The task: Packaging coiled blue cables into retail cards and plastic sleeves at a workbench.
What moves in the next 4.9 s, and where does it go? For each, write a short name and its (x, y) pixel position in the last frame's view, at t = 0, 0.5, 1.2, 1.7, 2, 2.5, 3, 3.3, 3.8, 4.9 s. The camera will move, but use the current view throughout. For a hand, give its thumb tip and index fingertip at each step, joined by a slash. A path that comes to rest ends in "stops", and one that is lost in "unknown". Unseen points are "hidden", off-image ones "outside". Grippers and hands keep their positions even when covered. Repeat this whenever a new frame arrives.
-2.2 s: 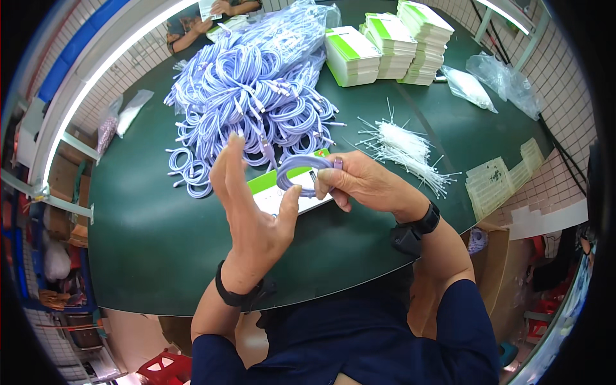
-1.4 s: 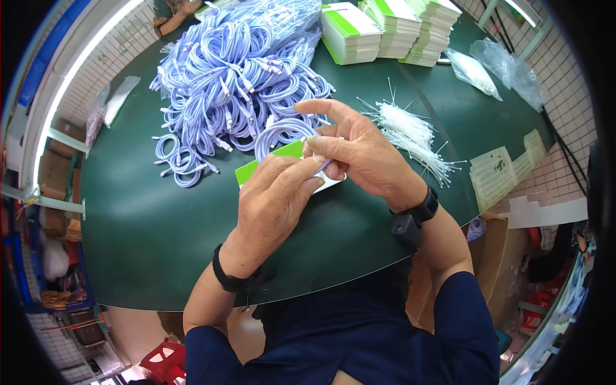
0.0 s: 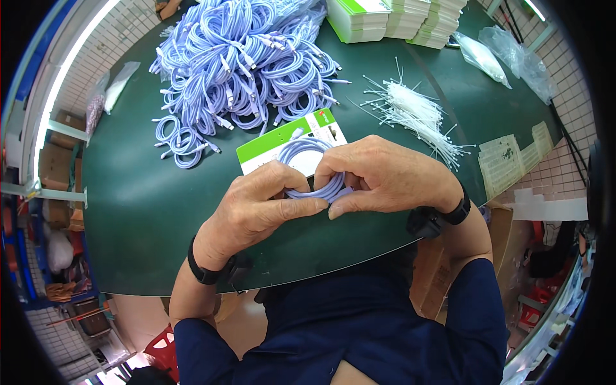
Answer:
coiled lavender-blue USB cable: (312, 169) (311, 151) (328, 111) (372, 73) (373, 73) (352, 95) (358, 90) (357, 91) (299, 162) (289, 186)
green and white retail card: (293, 148) (293, 148) (303, 148) (308, 163) (317, 231) (318, 198) (323, 180) (323, 184) (303, 198) (286, 205)
small stack of green and white retail cards: (293, 150) (293, 150) (293, 150) (293, 150) (293, 150) (292, 141) (300, 131) (301, 134) (311, 117) (311, 117)
left hand: (303, 212)/(321, 204) (295, 193)/(301, 169) (295, 193)/(283, 129) (267, 196)/(265, 175) (305, 244)/(313, 220) (308, 210)/(309, 179) (314, 190)/(309, 162) (312, 194)/(309, 172) (285, 210)/(287, 205) (296, 226)/(301, 204)
right hand: (338, 212)/(325, 186) (333, 187)/(321, 168) (336, 143)/(330, 129) (368, 112)/(374, 91) (375, 104)/(381, 84) (357, 125)/(359, 106) (361, 118)/(363, 100) (361, 118)/(361, 100) (307, 196)/(297, 182) (308, 225)/(299, 215)

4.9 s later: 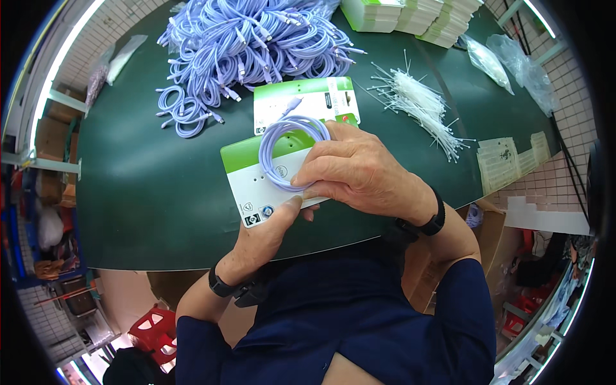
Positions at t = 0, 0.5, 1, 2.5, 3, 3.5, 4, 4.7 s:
coiled lavender-blue USB cable: (295, 153) (276, 102) (306, 77) (307, 100) (272, 94) hidden hidden (281, 87)
green and white retail card: (291, 171) (280, 119) (307, 95) (295, 107) (274, 96) hidden hidden (297, 97)
left hand: (297, 197)/(303, 176) (260, 149)/(274, 126) (308, 115)/(297, 89) (294, 106)/(293, 91) (259, 130)/(259, 101) (249, 79)/(245, 57) (309, 83)/(294, 49) (276, 100)/(271, 74)
right hand: (310, 195)/(303, 183) (292, 151)/(294, 145) (309, 132)/(304, 119) (319, 146)/(306, 131) (307, 142)/(306, 133) (400, 120)/(403, 119) (404, 110)/(407, 108) (424, 118)/(422, 120)

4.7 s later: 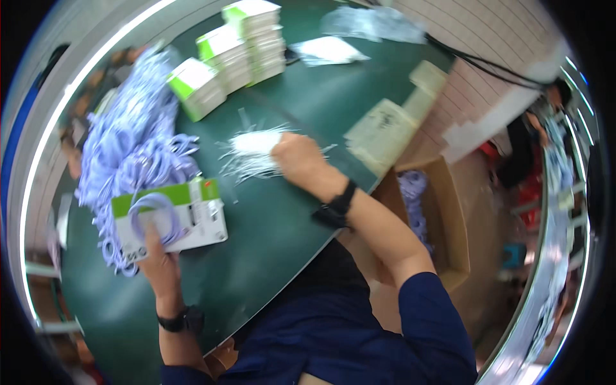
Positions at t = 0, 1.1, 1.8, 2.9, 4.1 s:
coiled lavender-blue USB cable: (155, 218) (173, 249) (270, 288) (265, 305) (250, 295)
green and white retail card: (169, 218) (176, 244) (232, 292) (228, 306) (213, 304)
white zip tie: hidden (240, 140) (197, 220) (194, 252) (189, 272)
left hand: (158, 229)/(143, 214) (161, 251)/(161, 243) (223, 296)/(219, 282) (226, 306)/(217, 296) (209, 297)/(199, 289)
right hand: (281, 156)/(282, 158) (237, 152)/(240, 153) (177, 200)/(182, 199) (195, 277)/(187, 271) (198, 283)/(189, 283)

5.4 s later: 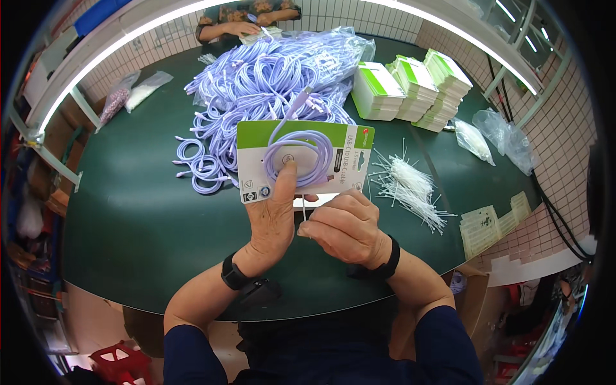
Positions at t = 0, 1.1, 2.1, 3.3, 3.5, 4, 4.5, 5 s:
coiled lavender-blue USB cable: (298, 159) (320, 167) (314, 160) (330, 173) (330, 171) (329, 164) stops
green and white retail card: (305, 160) (311, 167) (310, 158) (327, 171) (327, 169) (324, 162) stops
white zip tie: (304, 210) (303, 223) (311, 235) (337, 171) (333, 169) (326, 204) stops
left hand: (293, 169)/(285, 153) (302, 176)/(288, 150) (298, 163)/(296, 145) (315, 179)/(314, 166) (315, 178)/(313, 165) (311, 170)/(305, 151) stops
right hand: (309, 223)/(307, 220) (318, 203)/(315, 195) (312, 230)/(314, 224) (332, 186)/(337, 179) (335, 182)/(333, 175) (337, 218)/(330, 208) (340, 216)/(336, 205) (335, 206)/(334, 202)

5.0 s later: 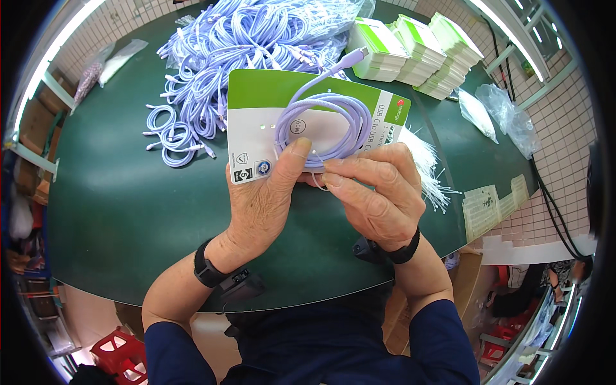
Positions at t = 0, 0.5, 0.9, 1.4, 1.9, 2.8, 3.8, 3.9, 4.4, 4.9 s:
coiled lavender-blue USB cable: (322, 130) (328, 141) (321, 134) (337, 174) (342, 190) (329, 230) (287, 145) (287, 152) (295, 213) (303, 226)
green and white retail card: (317, 126) (322, 138) (318, 137) (340, 167) (340, 183) (331, 203) (296, 152) (296, 158) (309, 205) (308, 214)
white zip tie: (318, 181) (314, 185) (312, 179) (316, 201) (323, 212) (339, 166) (284, 181) (286, 189) (293, 194) (298, 199)
left hand: (301, 139)/(293, 114) (306, 152)/(308, 143) (302, 152)/(304, 140) (316, 176)/(318, 141) (324, 191)/(321, 156) (323, 184)/(326, 180) (237, 152)/(243, 130) (189, 147)/(205, 121) (281, 217)/(288, 187) (286, 225)/(303, 203)
right hand: (330, 182)/(330, 180) (325, 178)/(323, 172) (320, 170)/(318, 167) (348, 141)/(337, 137) (357, 166)/(315, 167) (354, 139)/(354, 144) (342, 134)/(339, 117) (340, 140)/(338, 123) (328, 202)/(327, 175) (321, 218)/(325, 209)

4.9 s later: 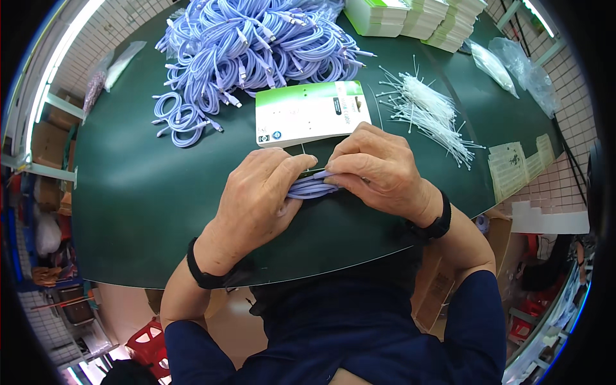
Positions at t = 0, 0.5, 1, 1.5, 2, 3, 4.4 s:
coiled lavender-blue USB cable: (312, 186) (316, 177) (314, 177) (312, 184) (297, 174) (292, 171) (331, 190)
green and white retail card: (316, 172) (315, 163) (315, 166) (325, 175) (315, 164) (311, 161) (346, 181)
white zip tie: (304, 157) (304, 151) (304, 153) (306, 155) hidden hidden (333, 159)
left hand: (296, 187)/(309, 161) (297, 180)/(299, 170) (303, 182)/(294, 176) (294, 194)/(295, 182) (278, 170)/(274, 157) (275, 163)/(270, 155) (312, 190)/(314, 182)
right hand: (332, 176)/(332, 165) (333, 171)/(330, 160) (334, 173)/(334, 163) (361, 143)/(364, 134) (412, 108)/(420, 94) (421, 106)/(424, 92) (431, 69)/(429, 71)

